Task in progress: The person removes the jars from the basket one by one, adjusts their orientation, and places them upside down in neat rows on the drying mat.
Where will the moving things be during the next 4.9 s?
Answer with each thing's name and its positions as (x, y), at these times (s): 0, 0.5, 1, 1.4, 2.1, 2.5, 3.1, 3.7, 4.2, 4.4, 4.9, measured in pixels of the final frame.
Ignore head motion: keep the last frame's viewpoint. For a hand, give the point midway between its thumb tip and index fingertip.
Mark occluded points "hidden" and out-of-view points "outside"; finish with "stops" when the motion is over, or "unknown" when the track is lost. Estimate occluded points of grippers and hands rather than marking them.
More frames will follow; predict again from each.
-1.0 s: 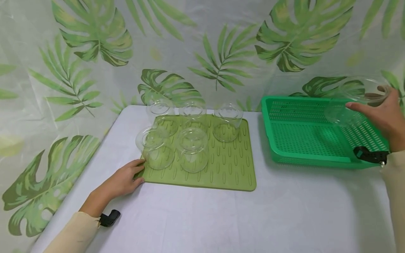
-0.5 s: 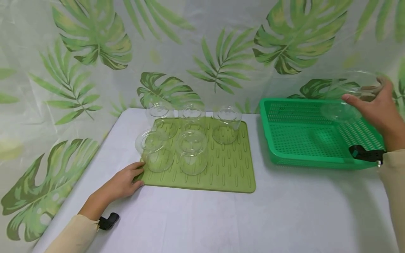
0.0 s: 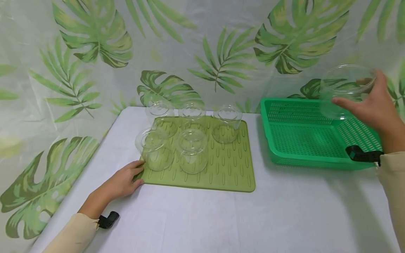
clear plastic jar: (345, 91) (322, 86) (302, 94) (275, 103) (254, 121) (250, 123) (249, 126) (244, 123) (242, 124) (241, 126) (237, 131)
left hand: (147, 172) (147, 173) (147, 172) (147, 172) (147, 172) (147, 172) (147, 172) (144, 170) (123, 139) (143, 125) (208, 124)
right hand: (354, 83) (322, 82) (303, 88) (277, 103) (257, 121) (252, 124) (251, 127) (248, 124) (245, 125) (244, 126) (239, 130)

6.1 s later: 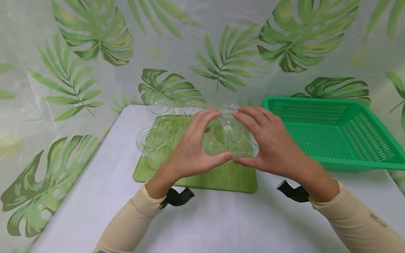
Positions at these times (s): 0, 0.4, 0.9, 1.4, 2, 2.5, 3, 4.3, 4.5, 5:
clear plastic jar: (233, 136) (240, 131) (249, 128) (252, 125) (252, 127) (255, 128) (264, 133) (268, 135) (265, 137) (260, 142)
left hand: (229, 134) (225, 131) (226, 127) (227, 127) (224, 130) (209, 130) (168, 131) (139, 158) (145, 164) (150, 167)
right hand: (237, 138) (253, 129) (265, 122) (270, 118) (271, 119) (279, 120) (287, 122) (280, 127) (274, 132) (267, 137)

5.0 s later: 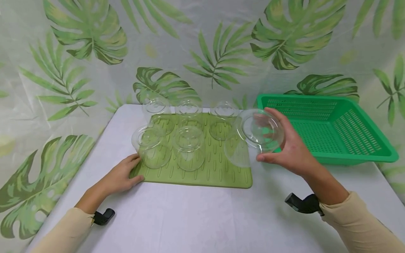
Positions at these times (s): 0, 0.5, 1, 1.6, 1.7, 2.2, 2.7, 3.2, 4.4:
clear plastic jar: (254, 138) (252, 136) (242, 137) (233, 144) (232, 145) (227, 150) stops
right hand: (261, 133) (259, 131) (248, 129) (239, 136) (238, 138) (233, 143) stops

